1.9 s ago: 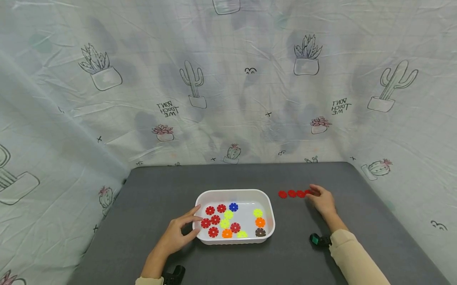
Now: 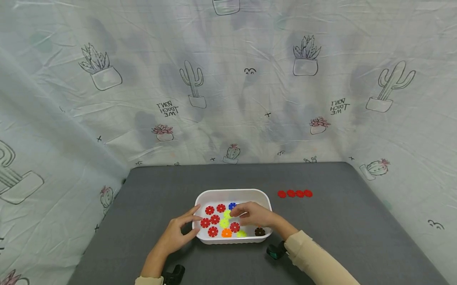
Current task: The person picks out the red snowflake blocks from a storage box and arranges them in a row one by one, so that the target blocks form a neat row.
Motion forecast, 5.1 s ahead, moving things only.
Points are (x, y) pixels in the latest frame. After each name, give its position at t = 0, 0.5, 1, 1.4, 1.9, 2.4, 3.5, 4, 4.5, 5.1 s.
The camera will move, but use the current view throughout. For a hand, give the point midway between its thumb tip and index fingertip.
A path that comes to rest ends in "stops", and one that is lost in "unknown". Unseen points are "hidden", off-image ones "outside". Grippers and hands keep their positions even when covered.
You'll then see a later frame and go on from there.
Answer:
red snowflake block: (235, 227) (235, 227) (235, 227) (235, 227) (235, 228) (237, 226) (241, 212) (261, 198) (286, 194) (312, 191)
right hand: (232, 222) (231, 228) (231, 229) (231, 230) (231, 231) (232, 230) (238, 215) (260, 200) (287, 195) (313, 192)

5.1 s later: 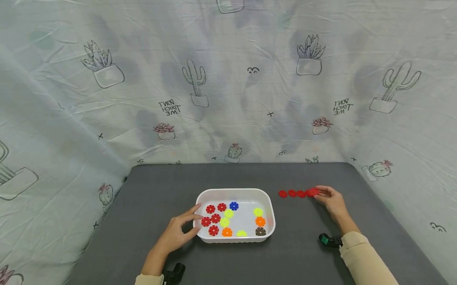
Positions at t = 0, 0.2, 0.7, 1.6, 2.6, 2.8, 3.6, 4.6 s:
right hand: (315, 192) (319, 194) (321, 196) (306, 187) (236, 191) (226, 193) (218, 204) (217, 207)

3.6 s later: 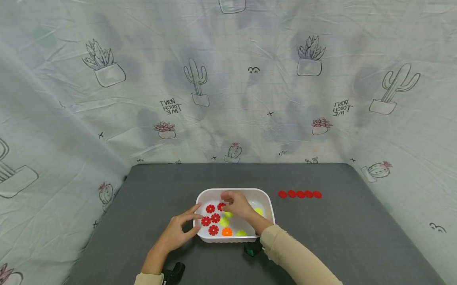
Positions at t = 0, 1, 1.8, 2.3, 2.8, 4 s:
red snowflake block: (221, 207) (220, 206) (221, 207) (222, 205) (223, 201) (275, 193)
right hand: (218, 204) (217, 207) (216, 210) (217, 208) (220, 203) (275, 193)

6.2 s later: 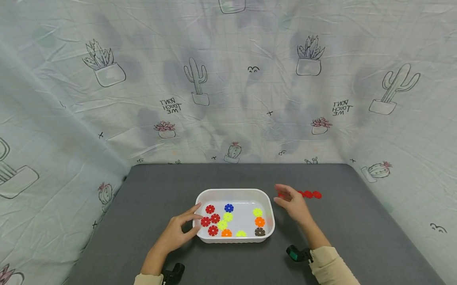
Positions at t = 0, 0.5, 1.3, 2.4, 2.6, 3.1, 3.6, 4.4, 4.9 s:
red snowflake block: (215, 219) (215, 219) (215, 219) (215, 219) (215, 218) (215, 217) (215, 217) (215, 214) (217, 210)
right hand: (273, 194) (242, 194) (211, 202) (210, 218) (210, 220) (209, 221) (209, 223) (210, 219) (213, 212)

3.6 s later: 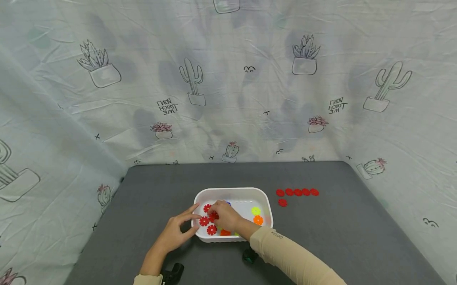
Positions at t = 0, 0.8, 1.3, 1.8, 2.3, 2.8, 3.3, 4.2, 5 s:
red snowflake block: (214, 216) (213, 214) (216, 209) (236, 201) (269, 192) (290, 195) (293, 199) stops
right hand: (207, 222) (208, 218) (211, 212) (232, 203) (267, 194) (290, 195) (292, 200) (292, 197) (238, 200)

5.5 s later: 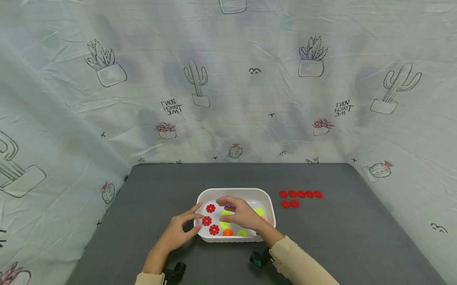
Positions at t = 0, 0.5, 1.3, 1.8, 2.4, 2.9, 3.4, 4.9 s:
red snowflake block: (214, 230) (214, 230) (214, 230) (214, 229) (214, 227) (219, 222) (239, 208) (306, 202)
right hand: (215, 212) (208, 227) (208, 234) (208, 235) (208, 231) (215, 225) (236, 210) (306, 202)

